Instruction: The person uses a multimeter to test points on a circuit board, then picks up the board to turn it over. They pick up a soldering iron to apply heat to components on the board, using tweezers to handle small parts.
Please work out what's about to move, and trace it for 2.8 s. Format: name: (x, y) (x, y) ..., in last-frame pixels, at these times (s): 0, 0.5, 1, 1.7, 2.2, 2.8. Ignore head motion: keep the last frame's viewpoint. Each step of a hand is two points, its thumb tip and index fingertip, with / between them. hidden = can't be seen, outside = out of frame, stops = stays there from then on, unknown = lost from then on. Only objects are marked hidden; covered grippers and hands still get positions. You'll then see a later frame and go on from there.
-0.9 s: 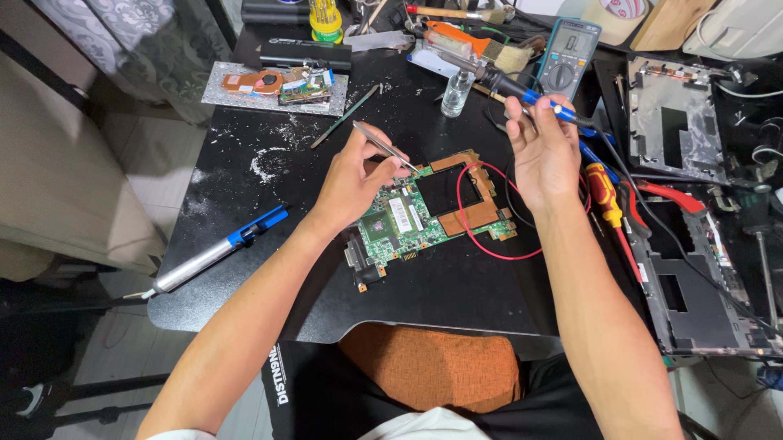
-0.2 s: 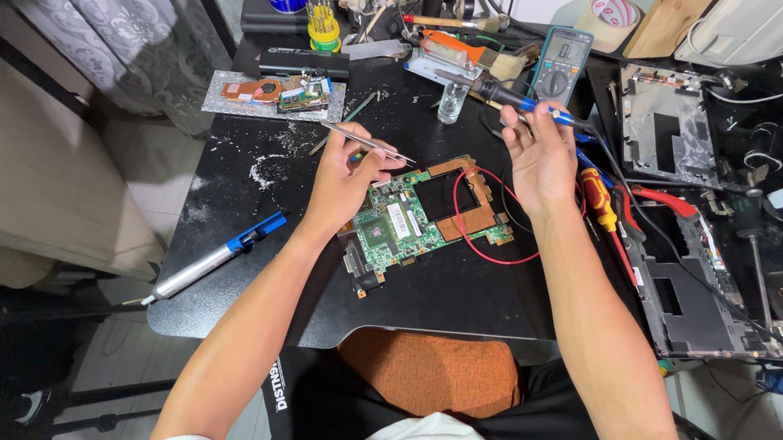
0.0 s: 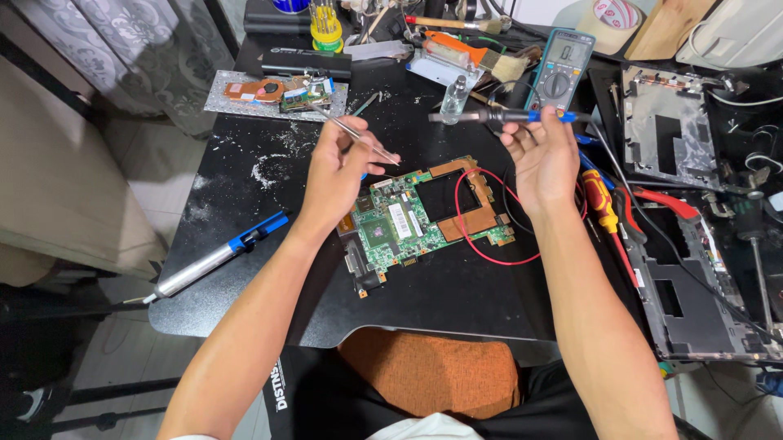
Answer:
blue-handled soldering iron: (508, 116) (490, 149) (489, 150) (499, 140) (504, 118) (532, 69)
metal tweezers: (358, 136) (342, 113) (369, 140) (379, 157) (391, 163) (406, 157)
left hand: (366, 138)/(364, 126) (359, 132)/(358, 126) (366, 147)/(362, 141) (378, 164)/(373, 155) (372, 157)/(368, 151) (410, 171)/(412, 166)
right hand: (552, 108)/(542, 113) (519, 128)/(514, 128) (523, 127)/(518, 125) (538, 119)/(530, 117) (554, 113)/(532, 120) (588, 95)/(559, 100)

